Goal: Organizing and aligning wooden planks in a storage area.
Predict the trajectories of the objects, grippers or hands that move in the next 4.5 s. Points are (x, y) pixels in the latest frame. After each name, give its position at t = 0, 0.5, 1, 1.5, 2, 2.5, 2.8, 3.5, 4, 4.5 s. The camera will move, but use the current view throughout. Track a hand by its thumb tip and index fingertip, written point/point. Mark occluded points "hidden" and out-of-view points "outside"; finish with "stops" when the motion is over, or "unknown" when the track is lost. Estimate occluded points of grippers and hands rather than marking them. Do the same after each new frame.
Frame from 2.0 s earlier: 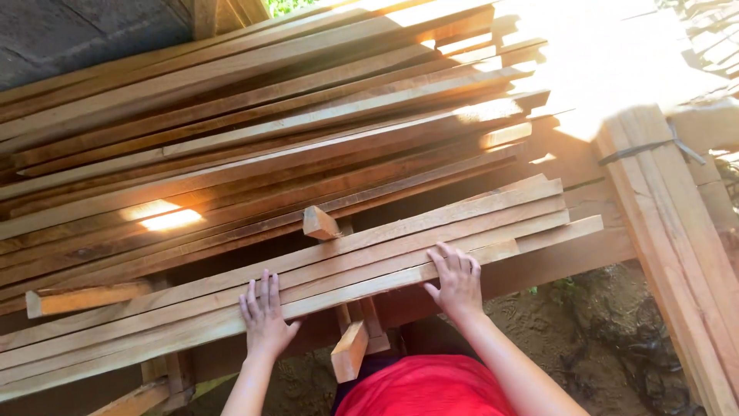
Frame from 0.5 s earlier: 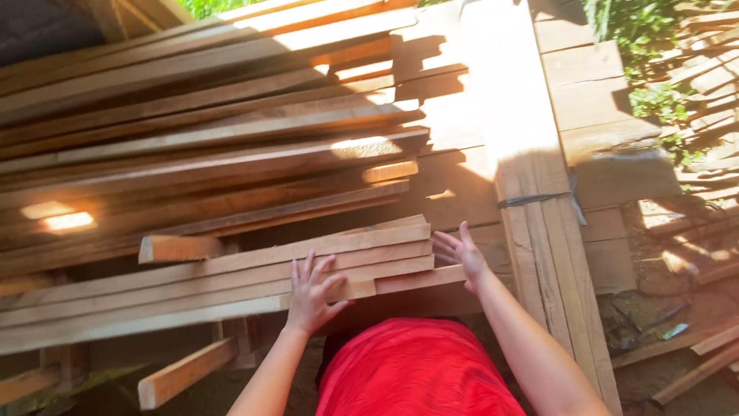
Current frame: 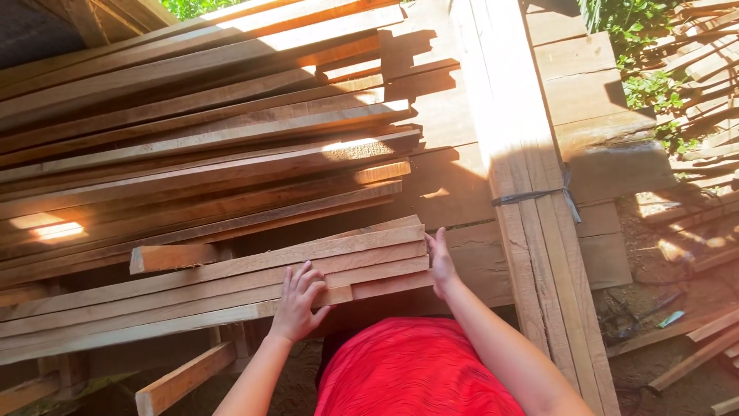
bundle of long pale wooden planks: (141, 300) (139, 303) (143, 303) (150, 299) (151, 301) (153, 300) (151, 296) (85, 325) (47, 335) (16, 351)
left hand: (328, 307)/(324, 288) (331, 307)/(326, 288) (390, 296)/(386, 273) (415, 292)/(399, 246) (401, 294)/(395, 244) (400, 298)/(394, 247) (403, 294)/(390, 246) (180, 310)/(173, 276) (177, 334)/(141, 289) (125, 336)/(81, 292)
right hand: (444, 230)/(420, 232) (449, 225)/(418, 235) (437, 220)/(412, 228) (443, 221)/(413, 228) (443, 215)/(427, 214) (431, 209)/(416, 206) (431, 207)/(427, 199) (261, 301)/(278, 262) (260, 303)/(280, 266) (248, 293)/(280, 274)

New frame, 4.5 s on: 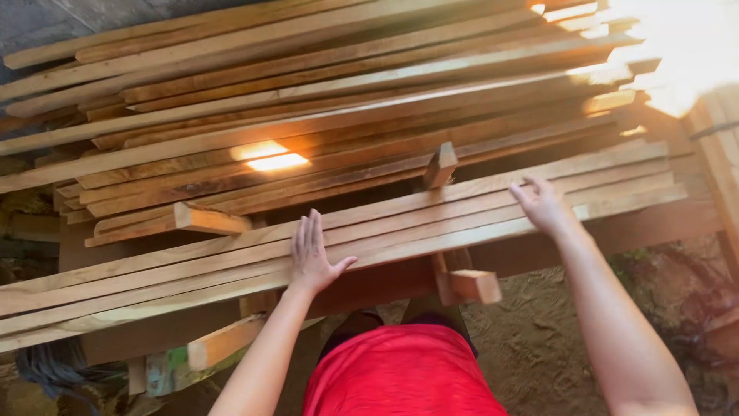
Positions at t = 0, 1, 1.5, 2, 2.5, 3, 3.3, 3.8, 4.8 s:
bundle of long pale wooden planks: (335, 243) (300, 247) (296, 240) (296, 242) (285, 242) (294, 245) (279, 241) (245, 248) (217, 247)
left hand: (354, 261)/(314, 214) (308, 278)/(298, 233) (325, 280)/(302, 251) (284, 277)/(302, 278) (286, 275)/(307, 271) (300, 272)/(315, 276) (311, 272)/(328, 271) (213, 338)/(223, 332) (193, 311)/(215, 294)
right hand: (508, 195)/(524, 182) (332, 280)/(328, 224) (305, 254)/(313, 209) (288, 246)/(308, 225) (289, 238)/(312, 223) (304, 234)/(327, 216) (289, 240)/(285, 215) (197, 297)/(179, 270) (163, 278)/(202, 263)

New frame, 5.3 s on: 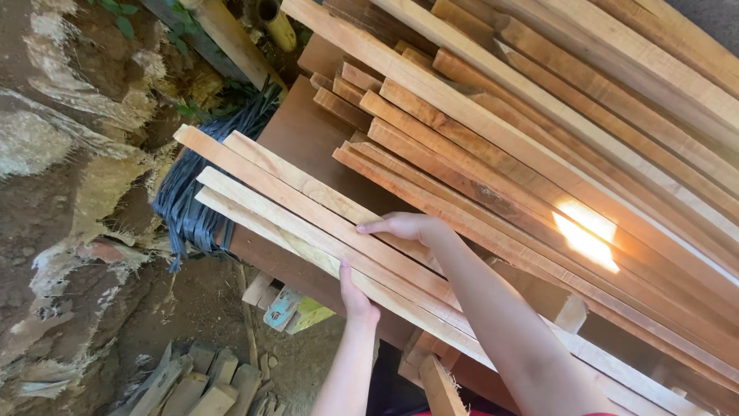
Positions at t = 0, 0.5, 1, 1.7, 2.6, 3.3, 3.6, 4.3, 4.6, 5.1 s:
bundle of long pale wooden planks: (566, 372) (564, 371) (587, 396) (551, 373) (543, 357) (560, 372) (559, 371) (544, 354) stops
left hand: (343, 263)/(356, 255) (339, 263)/(353, 253) (412, 290)/(396, 290) (403, 306)/(354, 288) outside/(610, 371) outside/(621, 381) outside/(625, 380) outside/(621, 377) stops
right hand: (358, 232)/(372, 227) (348, 227)/(364, 222) (412, 254)/(440, 249) (475, 335)/(490, 313) outside outside/(599, 403) outside outside/(568, 402) (568, 411)/(557, 393) (543, 395)/(532, 381)

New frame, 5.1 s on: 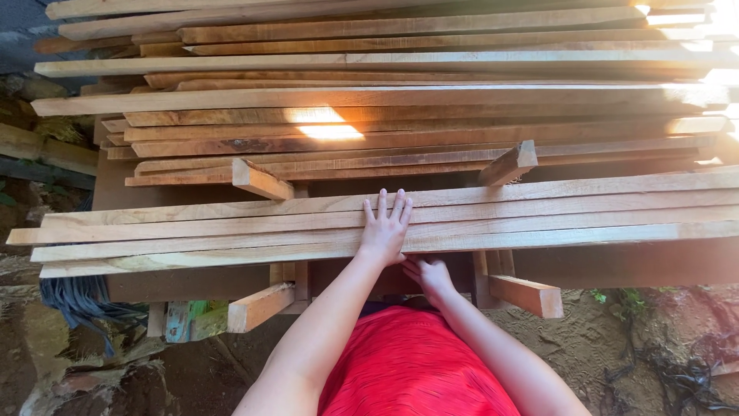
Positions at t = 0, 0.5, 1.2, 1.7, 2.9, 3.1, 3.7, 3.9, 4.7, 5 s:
bundle of long pale wooden planks: (375, 225) (374, 230) (377, 229) (374, 229) (371, 246) stops
left hand: (400, 259)/(408, 198) (387, 248)/(404, 218) (395, 222)/(372, 196) (392, 215)/(370, 205) (387, 218)/(374, 212) (384, 217)/(373, 214) (381, 214)/(374, 216) stops
right hand: (415, 258)/(408, 256) (434, 240)/(422, 245) (407, 200)/(428, 182) (394, 205)/(427, 213) (408, 213)/(421, 219) (403, 215)/(420, 220) (387, 216)/(398, 218) (395, 215)/(404, 216) (375, 213)/(383, 223) (388, 212)/(396, 219)

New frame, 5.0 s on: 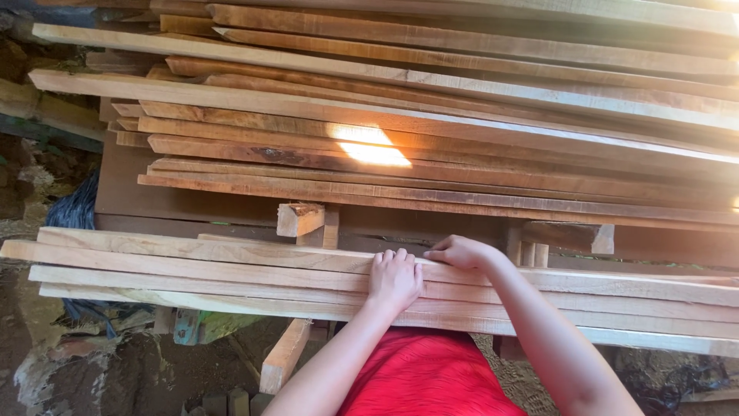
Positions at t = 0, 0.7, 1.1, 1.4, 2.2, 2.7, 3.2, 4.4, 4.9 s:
bundle of long pale wooden planks: (395, 289) (394, 294) (406, 304) (402, 297) (401, 301) (395, 287) (405, 272) (401, 282) (393, 270)
left hand: (419, 264)/(408, 266) (411, 257)/(399, 272) (422, 292)/(410, 257) (410, 331)/(420, 281) (422, 331)/(412, 292) (346, 300)/(351, 291) (342, 272)/(347, 266) (388, 289)/(395, 281) (391, 283)/(389, 270)
right hand: (424, 252)/(429, 254) (418, 256)/(431, 273) (435, 293)/(445, 269) (431, 259)/(449, 262) (466, 246)/(465, 252) (495, 315)/(467, 313) (507, 294)/(482, 282) (402, 259)/(429, 249) (394, 253)/(414, 240)

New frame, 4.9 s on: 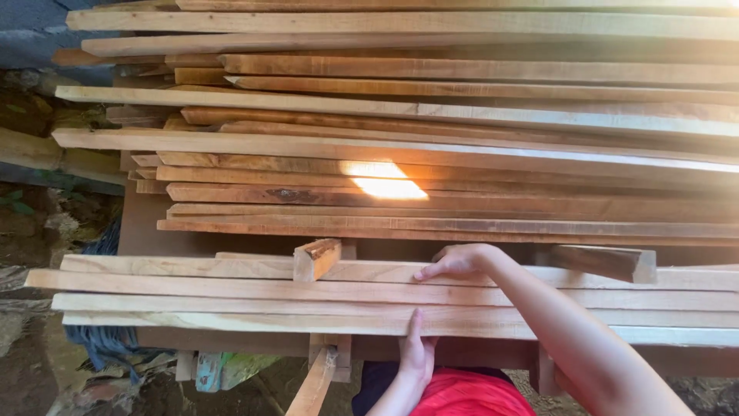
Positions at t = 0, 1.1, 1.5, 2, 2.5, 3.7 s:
left hand: (417, 314)/(413, 301) (299, 393)/(309, 379) (243, 315)/(264, 305) (249, 309)/(272, 300) (244, 331)/(273, 306) (246, 327)/(271, 316)
right hand: (418, 282)/(436, 267) (306, 339)/(297, 294) (235, 288)/(278, 255) (228, 284)/(264, 270) (216, 265)/(252, 263) (208, 268)/(228, 255)

